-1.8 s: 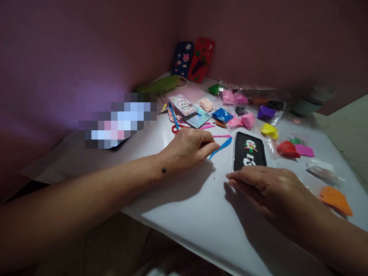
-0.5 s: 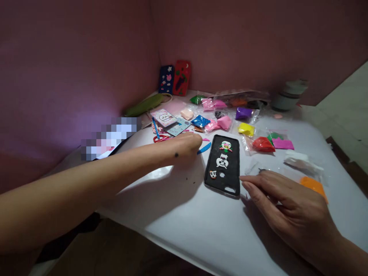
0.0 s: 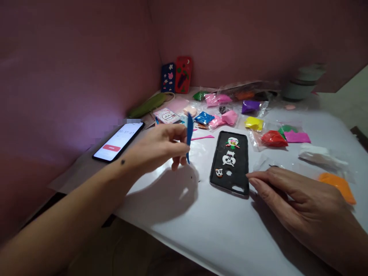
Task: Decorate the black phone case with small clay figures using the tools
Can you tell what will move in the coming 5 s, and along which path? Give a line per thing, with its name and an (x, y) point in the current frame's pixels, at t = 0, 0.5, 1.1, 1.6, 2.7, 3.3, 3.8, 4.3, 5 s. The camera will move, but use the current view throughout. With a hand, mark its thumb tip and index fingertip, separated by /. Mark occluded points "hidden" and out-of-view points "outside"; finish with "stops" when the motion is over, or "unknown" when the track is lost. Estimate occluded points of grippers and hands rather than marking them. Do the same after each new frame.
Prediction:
blue sculpting tool: (189, 136) (183, 155) (177, 170) (179, 170) (178, 169) (198, 166) (207, 164) (199, 156) (197, 156)
left hand: (187, 153)/(189, 153) (199, 166)/(199, 179) (187, 174)/(194, 180) (188, 176)/(194, 183) (188, 175)/(194, 180) (217, 172)/(219, 176) (222, 169)/(224, 173) (218, 162)/(218, 168) (216, 162)/(217, 167)
right hand: (256, 181)/(251, 187) (254, 179)/(259, 190) (245, 190)/(258, 192) (246, 192)/(257, 191) (245, 190)/(258, 190) (243, 193)/(257, 189) stops

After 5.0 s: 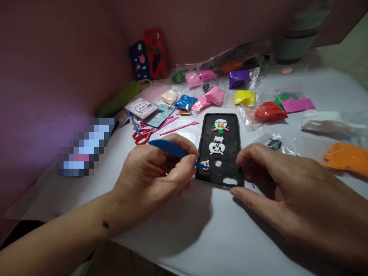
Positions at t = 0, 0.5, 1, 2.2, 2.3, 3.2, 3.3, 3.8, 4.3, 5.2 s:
blue sculpting tool: (177, 151) (177, 156) (177, 156) (174, 157) (173, 158) (175, 160) (174, 159) (176, 158) (162, 139) (167, 127)
left hand: (194, 157)/(197, 163) (193, 161)/(197, 176) (192, 162)/(196, 172) (190, 161)/(195, 169) (188, 160)/(194, 168) (191, 163)/(191, 177) (191, 162)/(193, 174) (192, 162)/(196, 170) (184, 142)/(189, 148) (174, 119)/(184, 124)
right hand: (235, 187)/(251, 181) (236, 186)/(250, 182) (235, 187)/(250, 181) (238, 185)/(248, 179) (237, 186)/(248, 180) (235, 183)/(243, 180) (236, 188)/(246, 183) (236, 188)/(245, 182) (237, 176)/(249, 170) (236, 142)/(224, 140)

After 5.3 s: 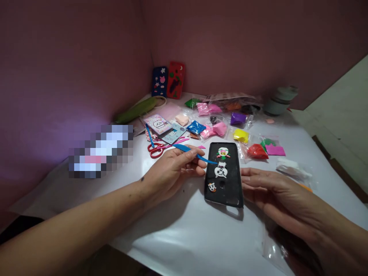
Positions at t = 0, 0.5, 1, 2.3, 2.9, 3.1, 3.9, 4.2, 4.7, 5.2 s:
blue sculpting tool: (193, 153) (192, 153) (169, 186) (170, 191) (170, 192) (170, 191) (169, 190) (170, 192) (170, 192) (169, 186)
left hand: (200, 150)/(205, 154) (198, 148)/(204, 153) (179, 192)/(182, 198) (165, 191)/(181, 199) (163, 192)/(181, 198) (166, 191)/(181, 197) (170, 190)/(181, 195) (166, 189)/(182, 196) (166, 190)/(182, 196) (177, 187)/(182, 193)
right hand: (237, 178)/(225, 171) (234, 186)/(225, 173) (232, 180)/(228, 170) (236, 179)/(226, 168) (237, 182)/(227, 167) stops

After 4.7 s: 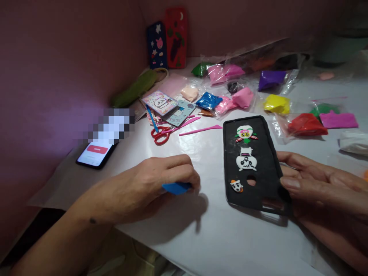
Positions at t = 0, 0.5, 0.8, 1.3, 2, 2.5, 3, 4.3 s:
blue sculpting tool: (179, 188) (175, 183) (173, 181) (193, 236) (193, 219) (194, 212) (194, 209) (195, 212)
black phone case with clay figures: (252, 163) (253, 164) (256, 166) (263, 168) stops
left hand: (174, 185)/(195, 193) (186, 184)/(194, 192) (193, 189)/(204, 195) (212, 216)/(236, 224) (211, 204)/(230, 212) (214, 200)/(228, 206) (211, 196)/(224, 203) (212, 199)/(231, 209)
right hand: (278, 175)/(255, 149) (280, 177)/(258, 153) (277, 184)/(259, 157) (285, 188)/(260, 155) (287, 188)/(266, 162) (284, 187)/(270, 162) (282, 186)/(272, 164) (282, 187)/(269, 162)

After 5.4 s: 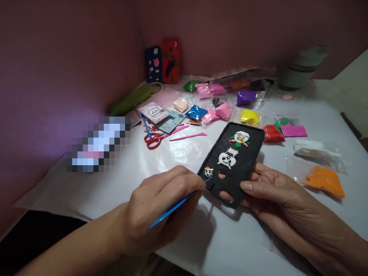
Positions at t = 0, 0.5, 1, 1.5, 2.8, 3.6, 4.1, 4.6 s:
blue sculpting tool: (179, 205) (182, 209) (184, 210) (182, 207) (181, 206) (180, 210) (215, 213) (266, 218)
black phone case with clay figures: (231, 162) (234, 161) (234, 161) (233, 161) (233, 161) (231, 161) (234, 159) (242, 152)
left hand: (192, 191)/(204, 194) (195, 191)/(207, 187) (197, 194)/(208, 192) (196, 191)/(207, 189) (196, 192)/(208, 190) (193, 199)/(209, 195) unknown
right hand: (239, 179)/(227, 162) (238, 182)/(228, 160) (238, 181)/(228, 161) (238, 182)/(229, 160) (237, 180)/(228, 161) (237, 178)/(225, 160) (246, 179)/(232, 152) (251, 170)/(241, 148)

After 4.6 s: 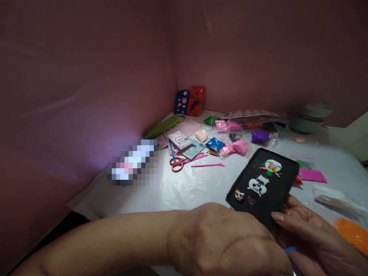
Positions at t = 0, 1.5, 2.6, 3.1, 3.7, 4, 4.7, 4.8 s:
blue sculpting tool: (290, 250) (218, 177) (222, 186) (222, 189) (222, 193) (223, 196) stops
left hand: outside (237, 185)/(240, 191) (239, 194)/(242, 196) (237, 196)/(241, 199) (234, 198)/(241, 200) stops
right hand: (272, 207)/(261, 184) (275, 201)/(265, 181) (274, 202)/(266, 181) (274, 202)/(267, 184) stops

